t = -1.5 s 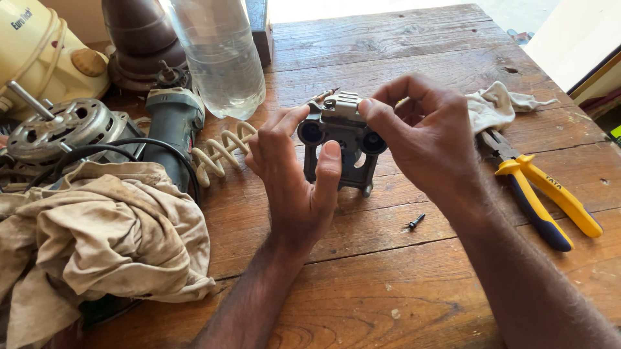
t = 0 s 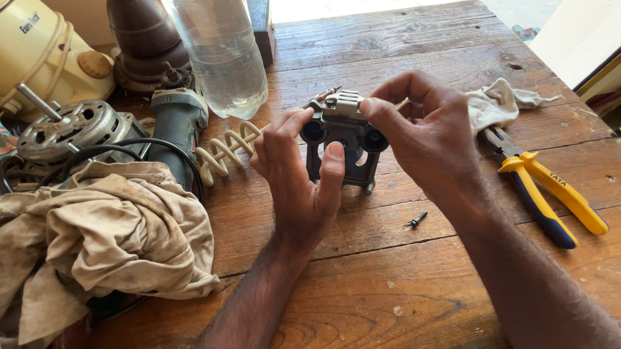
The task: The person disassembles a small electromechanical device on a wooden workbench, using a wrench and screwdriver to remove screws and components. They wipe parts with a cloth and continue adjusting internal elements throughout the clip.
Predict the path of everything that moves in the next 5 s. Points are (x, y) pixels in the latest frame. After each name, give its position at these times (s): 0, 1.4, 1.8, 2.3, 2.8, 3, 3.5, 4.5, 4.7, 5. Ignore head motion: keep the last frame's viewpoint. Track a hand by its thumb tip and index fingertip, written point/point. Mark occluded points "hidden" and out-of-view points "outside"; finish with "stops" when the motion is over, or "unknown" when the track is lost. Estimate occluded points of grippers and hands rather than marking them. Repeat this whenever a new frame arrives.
right hand: (367, 107)/(372, 106) (367, 106)/(369, 103) (365, 108)/(368, 104) (367, 101)/(371, 95) (374, 95)/(374, 93) (373, 98)/(374, 95) (375, 94)/(374, 90) (372, 100)/(374, 94) (377, 94)/(371, 92) (377, 97)/(369, 93)

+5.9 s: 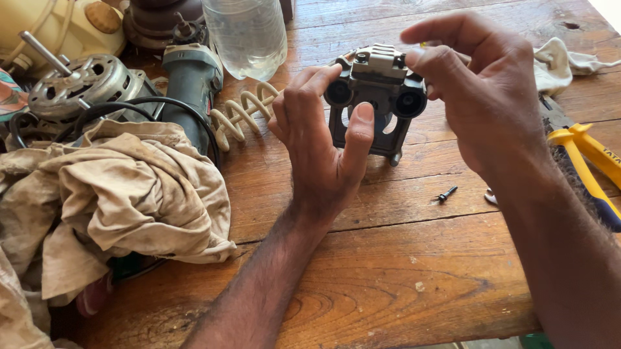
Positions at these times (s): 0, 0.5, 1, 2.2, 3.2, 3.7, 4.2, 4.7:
long black screw: (399, 62) (397, 61) hidden (397, 60) (398, 60) (396, 61) (400, 60) (465, 18)
left hand: (366, 114)/(337, 77) (365, 112)/(336, 77) (365, 113)/(336, 76) (362, 112)/(335, 78) (362, 112)/(333, 78) (363, 113)/(333, 77) (363, 112)/(334, 77) (382, 140)/(362, 102)
right hand: (413, 59)/(409, 45) (411, 60)/(405, 49) (408, 58)/(405, 47) (412, 54)/(401, 49) (416, 55)/(407, 50) (407, 53)/(404, 47) (413, 46)/(407, 45) outside

